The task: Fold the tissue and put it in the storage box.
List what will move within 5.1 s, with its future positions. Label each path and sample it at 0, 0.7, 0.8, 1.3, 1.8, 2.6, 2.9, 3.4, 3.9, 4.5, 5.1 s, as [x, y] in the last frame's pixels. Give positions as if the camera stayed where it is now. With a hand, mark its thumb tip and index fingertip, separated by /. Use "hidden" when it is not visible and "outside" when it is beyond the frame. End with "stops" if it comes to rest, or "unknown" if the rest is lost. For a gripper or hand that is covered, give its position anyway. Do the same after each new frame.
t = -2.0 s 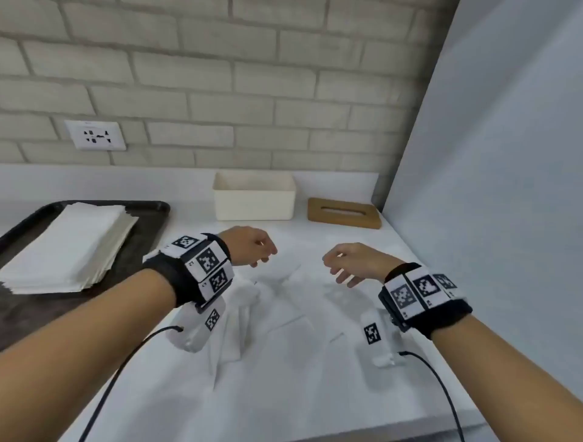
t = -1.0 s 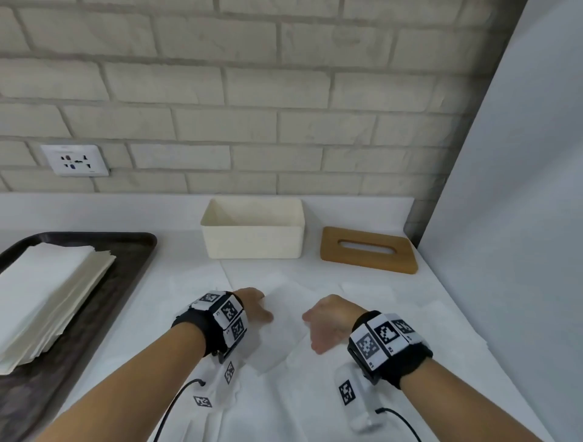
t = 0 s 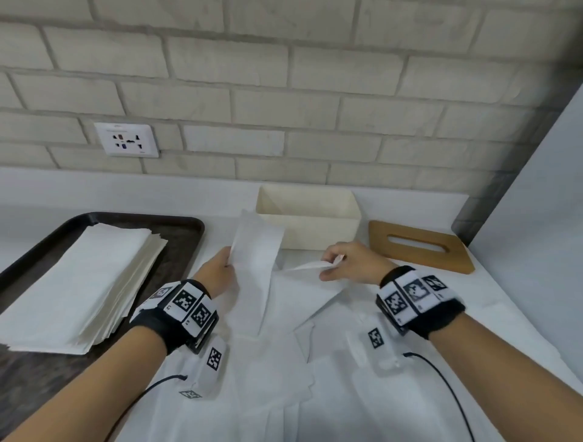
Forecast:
stack of white folded tissues: [252, 272] [344, 310] [342, 314] [328, 287] [333, 308] [330, 326] [361, 343] [371, 333] [365, 328] [397, 310] [380, 333]
left hand: [227, 267]/[238, 257] [332, 273]/[348, 278] [332, 272]/[345, 284] [320, 258]/[328, 255] [332, 293]/[336, 284] [328, 310]/[333, 306] [364, 322]/[363, 314] [365, 317]/[369, 305] [359, 314]/[362, 306] [371, 292]/[374, 285] [364, 273]/[380, 288]
right hand: [319, 276]/[320, 266] [351, 266]/[351, 265] [350, 271]/[350, 270] [374, 250]/[385, 245] [394, 314]/[394, 311] [458, 384]/[509, 393] [459, 377]/[508, 382] [490, 344]/[483, 334] [455, 332]/[468, 334] [470, 272]/[452, 262] [383, 268]/[376, 262]

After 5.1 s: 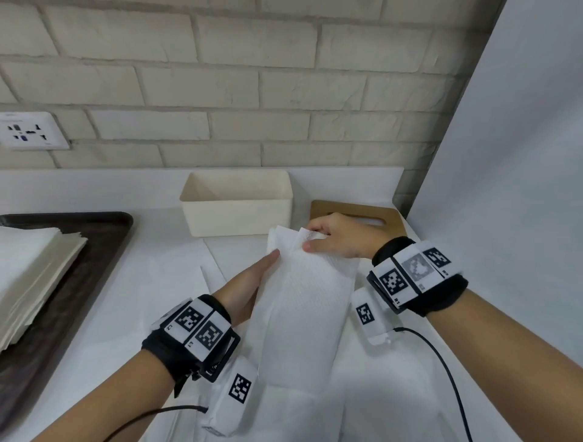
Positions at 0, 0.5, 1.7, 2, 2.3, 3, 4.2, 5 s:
stack of white folded tissues: [299, 310] [277, 302] [271, 336] [267, 329] [285, 306] [249, 293] [267, 270] [227, 218]
left hand: [280, 253]/[300, 266] [255, 264]/[267, 276] [257, 318]/[254, 307] [250, 313]/[258, 300] [263, 276]/[278, 269] [247, 271]/[253, 261] [238, 282]/[242, 261] [190, 227]/[203, 214]
right hand: [300, 245]/[297, 241] [299, 234]/[297, 239] [339, 340]/[359, 328] [361, 288]/[369, 287] [313, 243]/[314, 238] [250, 252]/[252, 209] [300, 295]/[287, 274] [256, 226]/[256, 216]

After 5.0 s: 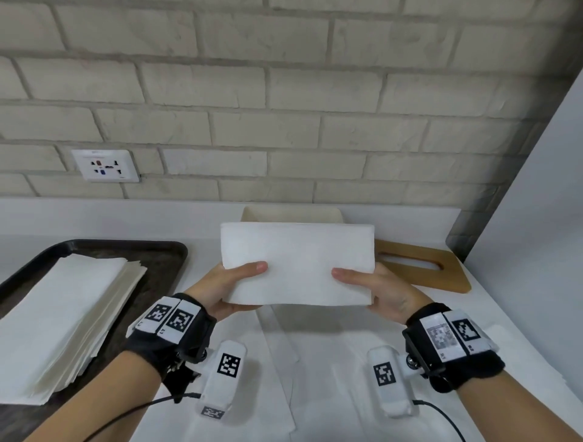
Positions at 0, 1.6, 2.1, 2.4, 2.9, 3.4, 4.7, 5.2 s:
stack of white folded tissues: [297, 264] [300, 216] [291, 222] hidden hidden hidden hidden hidden
left hand: [265, 274]/[270, 257] [272, 214]/[271, 208] [261, 221]/[260, 221] unknown
right hand: [332, 277]/[321, 260] [336, 222]/[331, 214] [325, 228]/[326, 225] unknown

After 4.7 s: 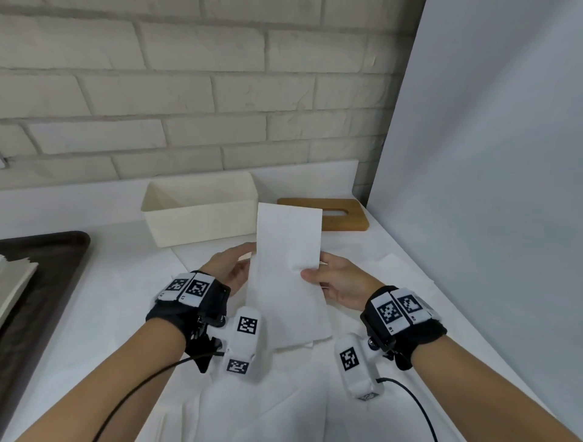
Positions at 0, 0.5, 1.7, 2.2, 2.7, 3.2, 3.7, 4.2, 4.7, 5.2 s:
stack of white folded tissues: [288, 278] [282, 284] [279, 298] [286, 317] [264, 304] [275, 293] [280, 287] [269, 295] [272, 310] [292, 293]
left hand: [259, 251]/[262, 248] [253, 253]/[265, 248] [274, 273]/[266, 274] [270, 295]/[274, 290] [246, 287]/[247, 281] [257, 271]/[265, 272] [248, 242]/[272, 251] [256, 279]/[259, 278] [256, 292]/[266, 289] [267, 260]/[280, 267]
right hand: [299, 273]/[293, 258] [298, 256]/[294, 260] [372, 304]/[390, 293] [340, 292]/[348, 278] [357, 267]/[364, 258] [341, 209]/[342, 207] [297, 277]/[296, 277] [321, 293]/[346, 295] [325, 280]/[331, 273] [296, 266]/[308, 241]

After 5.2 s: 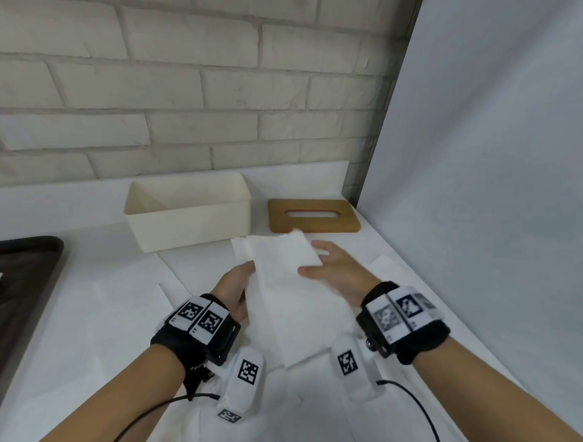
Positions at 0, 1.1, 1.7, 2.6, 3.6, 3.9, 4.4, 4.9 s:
stack of white folded tissues: [291, 299] [274, 315] [283, 306] [293, 354] [305, 303] [288, 277] [229, 264] [281, 277]
left hand: [264, 264]/[278, 272] [262, 285]/[263, 289] [245, 244]/[284, 264] [284, 329]/[283, 329] [268, 258]/[292, 262] [264, 242]/[269, 251] [191, 239]/[204, 245] [239, 231]/[265, 238]
right hand: [296, 271]/[306, 244] [326, 260]/[327, 252] [284, 279]/[281, 275] [367, 363]/[391, 333] [329, 300]/[325, 295] [305, 294]/[304, 280] [343, 275]/[333, 264] [286, 266]/[278, 260]

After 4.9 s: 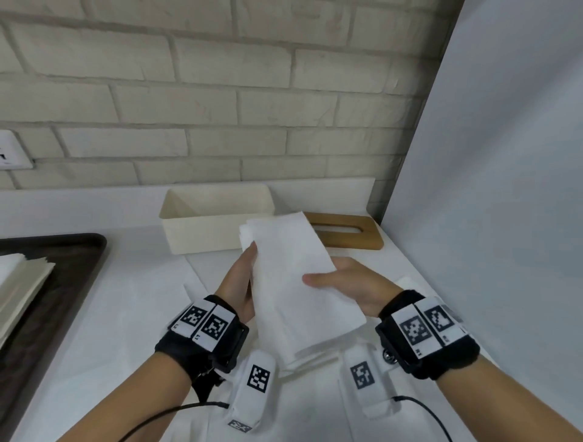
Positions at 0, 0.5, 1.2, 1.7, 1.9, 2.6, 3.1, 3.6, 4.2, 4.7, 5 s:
stack of white folded tissues: [297, 288] [300, 290] [322, 278] [304, 287] [306, 282] [311, 277] [312, 284] [310, 284] [311, 283] [319, 244] [284, 233]
left hand: [260, 240]/[284, 248] [289, 264]/[287, 258] [278, 276]/[276, 271] [270, 296]/[268, 265] [276, 285]/[271, 268] [277, 295]/[280, 271] [274, 300]/[277, 276] [276, 301]/[279, 276] [291, 296]/[284, 279] [297, 220]/[281, 186] [280, 225]/[271, 204]
right hand: [302, 278]/[295, 271] [304, 278]/[307, 266] [356, 256]/[350, 238] [345, 298]/[345, 276] [336, 288]/[336, 278] [336, 291]/[335, 279] [340, 294]/[336, 288] [343, 304]/[353, 298] [343, 295]/[340, 278] [320, 248]/[318, 233] [275, 243]/[276, 225]

